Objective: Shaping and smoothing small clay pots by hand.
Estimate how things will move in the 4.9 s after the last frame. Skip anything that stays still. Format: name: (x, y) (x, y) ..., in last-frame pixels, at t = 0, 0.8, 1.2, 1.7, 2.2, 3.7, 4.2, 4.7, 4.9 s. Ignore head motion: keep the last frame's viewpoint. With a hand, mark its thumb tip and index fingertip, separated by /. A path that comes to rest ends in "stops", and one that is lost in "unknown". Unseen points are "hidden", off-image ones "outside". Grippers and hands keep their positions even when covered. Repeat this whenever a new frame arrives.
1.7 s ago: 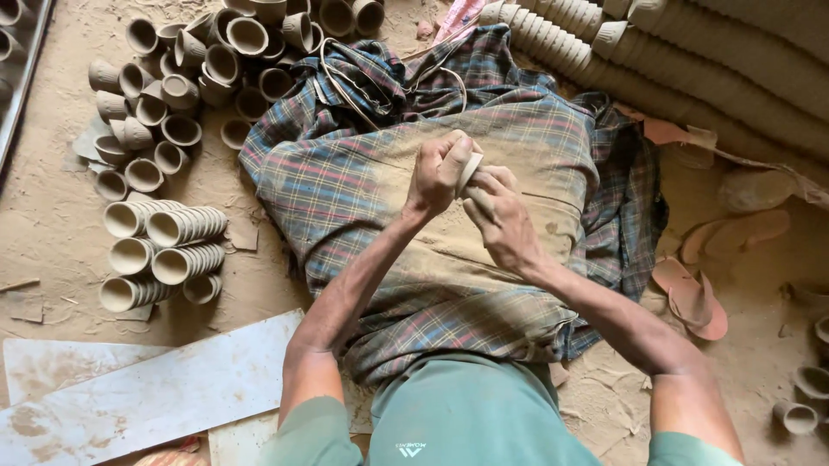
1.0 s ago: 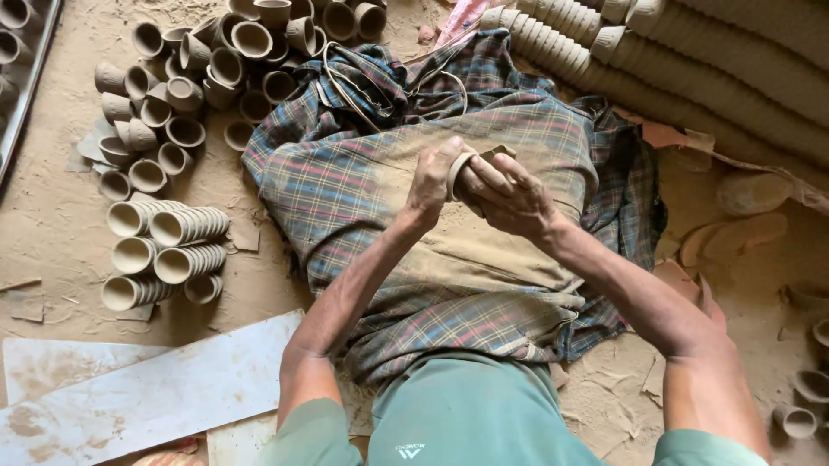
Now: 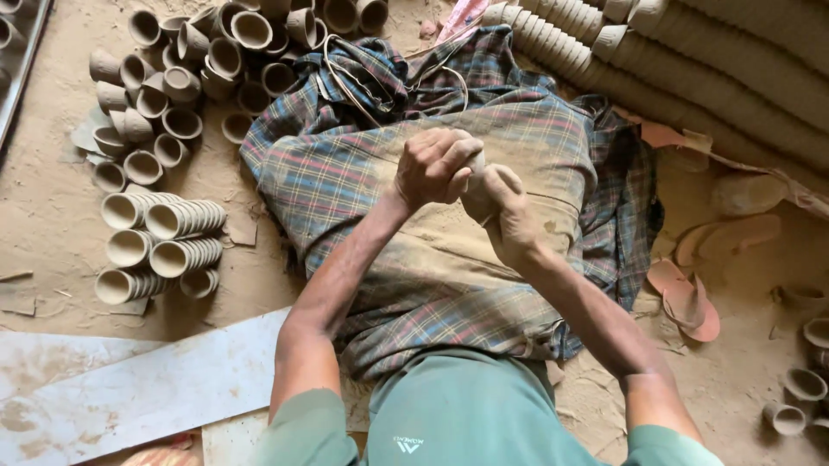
small pale clay cup: (466, 163) (464, 182) (461, 162) (451, 157) (430, 186) (448, 196) (443, 187) (447, 179) (452, 179)
clay-coated smoothing rag: (484, 195) (482, 207) (484, 175) (494, 184) (529, 185) (462, 231) (477, 213) (457, 203) (461, 202)
left hand: (473, 165)/(475, 143) (472, 179)/(474, 163) (456, 127)/(473, 151) (463, 134)/(456, 132) (410, 159)/(449, 182) (436, 168)/(457, 188) (429, 154)/(453, 176) (436, 151)/(458, 172) (440, 149)/(460, 169)
right hand: (490, 173)/(473, 176) (492, 173)/(475, 174) (462, 188)/(461, 176) (510, 158)/(488, 156) (514, 182)/(504, 161) (451, 232)/(442, 216) (467, 201)/(454, 181) (442, 219)/(437, 202) (450, 203)/(441, 183)

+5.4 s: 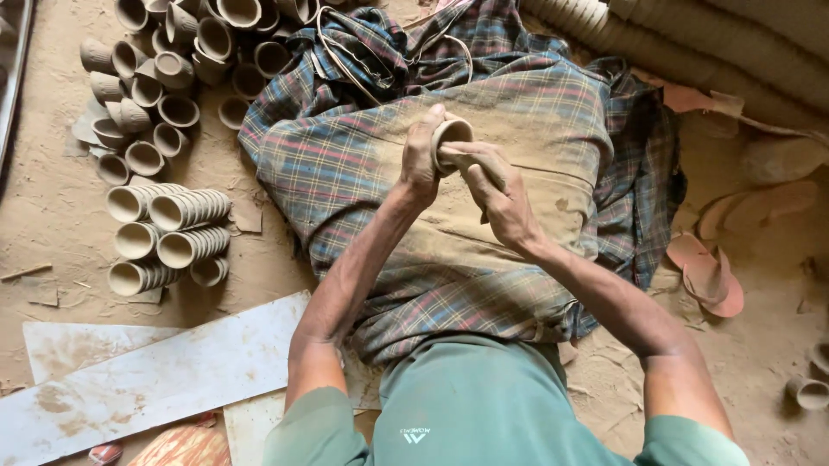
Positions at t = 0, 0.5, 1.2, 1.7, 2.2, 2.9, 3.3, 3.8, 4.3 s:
small pale clay cup: (451, 142) (451, 152) (460, 145) (443, 118) (427, 171) (445, 196) (463, 157) (296, 240) (244, 287)
clay-coated smoothing rag: (481, 185) (472, 163) (473, 188) (492, 163) (527, 170) (465, 213) (481, 180) (495, 151) (483, 138)
left hand: (433, 112)/(455, 129) (439, 117)/(468, 136) (454, 132)/(469, 127) (467, 108)/(442, 108) (403, 143)/(449, 164) (428, 164)/(452, 190) (472, 137)/(448, 125) (262, 241)/(284, 221) (245, 305)/(226, 285)
right hand: (467, 171)/(452, 154) (464, 173)/(446, 157) (482, 174)/(472, 160) (500, 151)/(486, 144) (513, 167)/(499, 149) (456, 225)/(437, 207) (498, 134)/(465, 143) (507, 126)/(485, 123) (497, 115)/(475, 120)

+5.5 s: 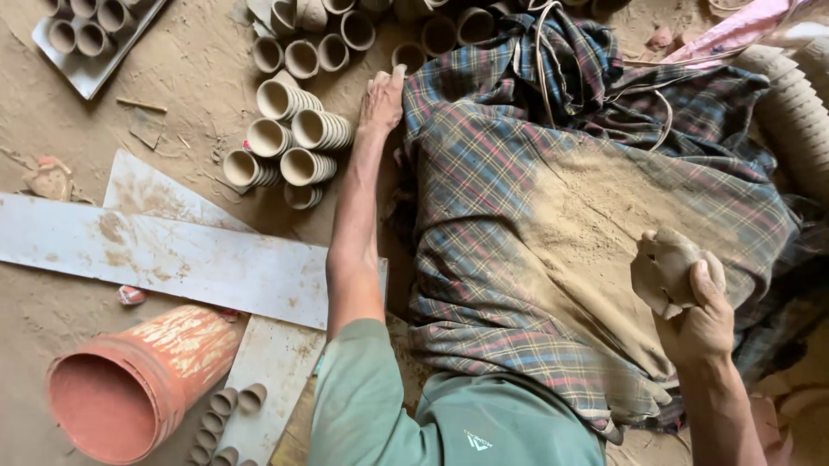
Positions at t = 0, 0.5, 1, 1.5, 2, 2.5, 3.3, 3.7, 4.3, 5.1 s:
clay-coated smoothing rag: (667, 271) (668, 265) (663, 280) (649, 275) (651, 278) (651, 274) (665, 272) (662, 270) (667, 272) (659, 269)
small textured gray clay cup: (408, 58) (390, 77) (533, 210) (562, 213) (553, 219) (574, 212) (595, 194) (601, 192) (604, 188) (589, 198)
left hand: (391, 88)/(402, 62) (356, 77)/(389, 83) (517, 218)/(536, 171) (565, 212)/(589, 186) (568, 198)/(581, 212) (586, 199)/(609, 197) (595, 192)/(625, 168) (601, 194)/(631, 160) (605, 205)/(634, 158) (593, 166)/(628, 182)
right hand: (704, 258)/(670, 247) (707, 254)/(675, 233) (702, 275)/(670, 248) (683, 270)/(655, 245) (682, 273)/(651, 245) (680, 270)/(656, 247) (699, 268)/(669, 240) (700, 266)/(666, 237) (707, 265)/(674, 235) (700, 264)/(673, 236)

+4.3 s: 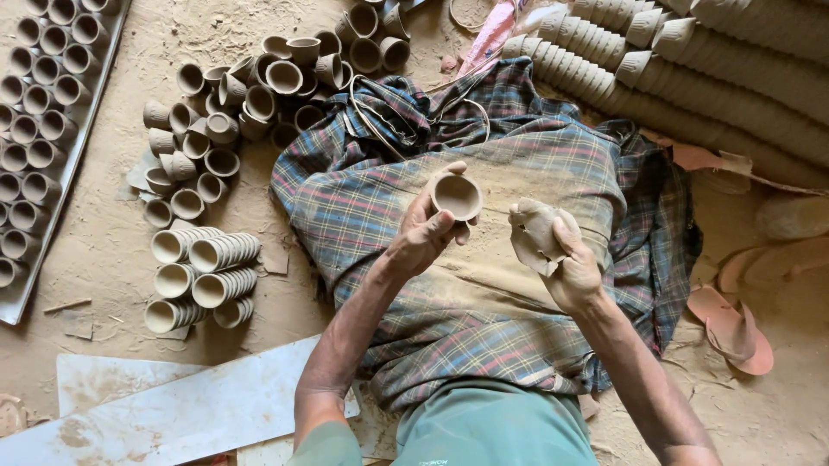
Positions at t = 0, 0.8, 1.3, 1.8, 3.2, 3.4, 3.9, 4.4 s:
clay-coated smoothing rag: (538, 236) (535, 236) (534, 236) (535, 237) (528, 224) (530, 219) (528, 220) (542, 227)
small textured gray clay cup: (456, 198) (448, 212) (439, 214) (437, 215) (458, 198) (458, 199) (458, 203) (523, 220)
left hand: (445, 214)/(461, 166) (425, 190)/(459, 187) (417, 183)/(444, 192) (431, 195)/(443, 194) (475, 221)/(453, 176) (454, 196)/(467, 188) (466, 214)/(463, 183) (530, 243)/(520, 198)
right hand: (557, 216)/(526, 205) (556, 217)/(530, 206) (557, 217)/(534, 206) (556, 216)/(526, 207) (547, 207)/(522, 194) (547, 204)/(523, 190) (554, 205)/(533, 191) (562, 206)/(531, 179)

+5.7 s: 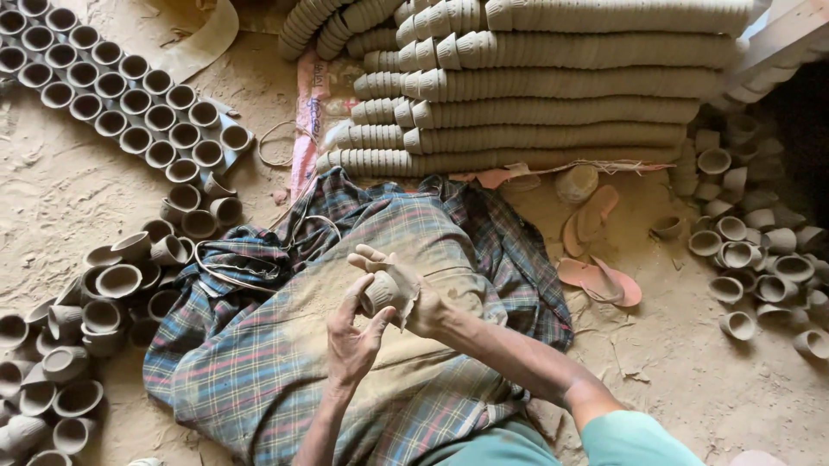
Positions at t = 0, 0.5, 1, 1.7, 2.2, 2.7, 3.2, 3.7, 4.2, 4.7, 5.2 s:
clay-coated smoothing rag: (403, 293) (406, 285) (411, 280) (410, 279) (406, 278) (411, 284) (415, 299) (390, 305) (398, 309) (413, 291) (370, 300)
small textured gray clay cup: (381, 293) (386, 289) (386, 290) (369, 289) (369, 290) (382, 292) (398, 296) (377, 302) (383, 306) (389, 299) (386, 292)
left hand: (393, 311)/(371, 276) (399, 304)/(376, 270) (397, 305)/(376, 271) (378, 302)/(361, 271) (379, 302)/(362, 271) (395, 309)/(373, 272) (409, 310)/(382, 280) (376, 293)/(380, 281) (379, 300)/(377, 284) (410, 305)/(378, 284) (366, 265)/(381, 263)
right hand: (401, 267)/(359, 248) (388, 256)/(375, 264) (388, 253)/(384, 263) (393, 252)/(389, 258) (389, 249)/(385, 255) (386, 244)/(388, 263) (378, 257)/(383, 275) (373, 281)/(354, 266) (379, 251)/(366, 269) (380, 260)/(362, 278) (364, 273)/(358, 277)

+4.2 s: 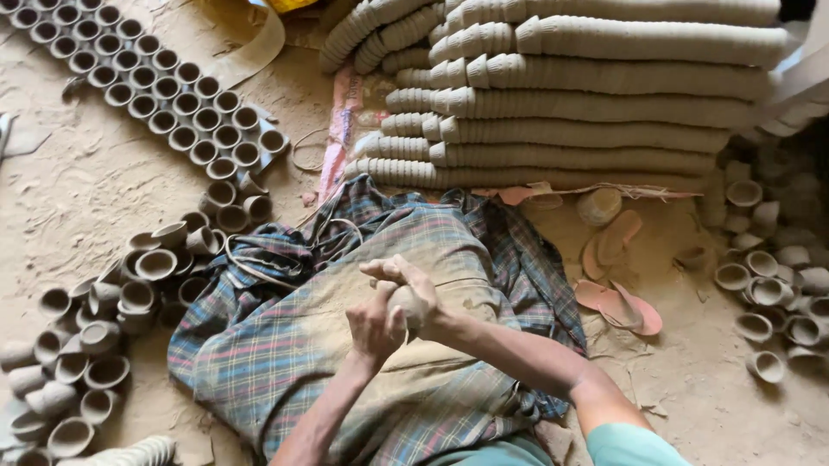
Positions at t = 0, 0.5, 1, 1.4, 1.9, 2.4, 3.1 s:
clay-coated smoothing rag: (416, 311) (431, 296) (390, 298) (422, 284) (411, 305) (410, 309) (406, 314)
small textured gray clay cup: (402, 307) (408, 301) (406, 293) (404, 287) (398, 302) (399, 305) hidden
left hand: (399, 300)/(397, 286) (428, 308)/(398, 286) (387, 268)/(402, 267) (400, 284)/(389, 275) (411, 298)/(400, 285) (386, 289)/(394, 287) (399, 284)/(402, 279)
right hand: (401, 254)/(387, 270) (400, 264)/(382, 280) (386, 271)/(380, 276) (394, 239)/(380, 258) (395, 254)/(367, 267) (400, 260)/(374, 262) (401, 265)/(389, 279)

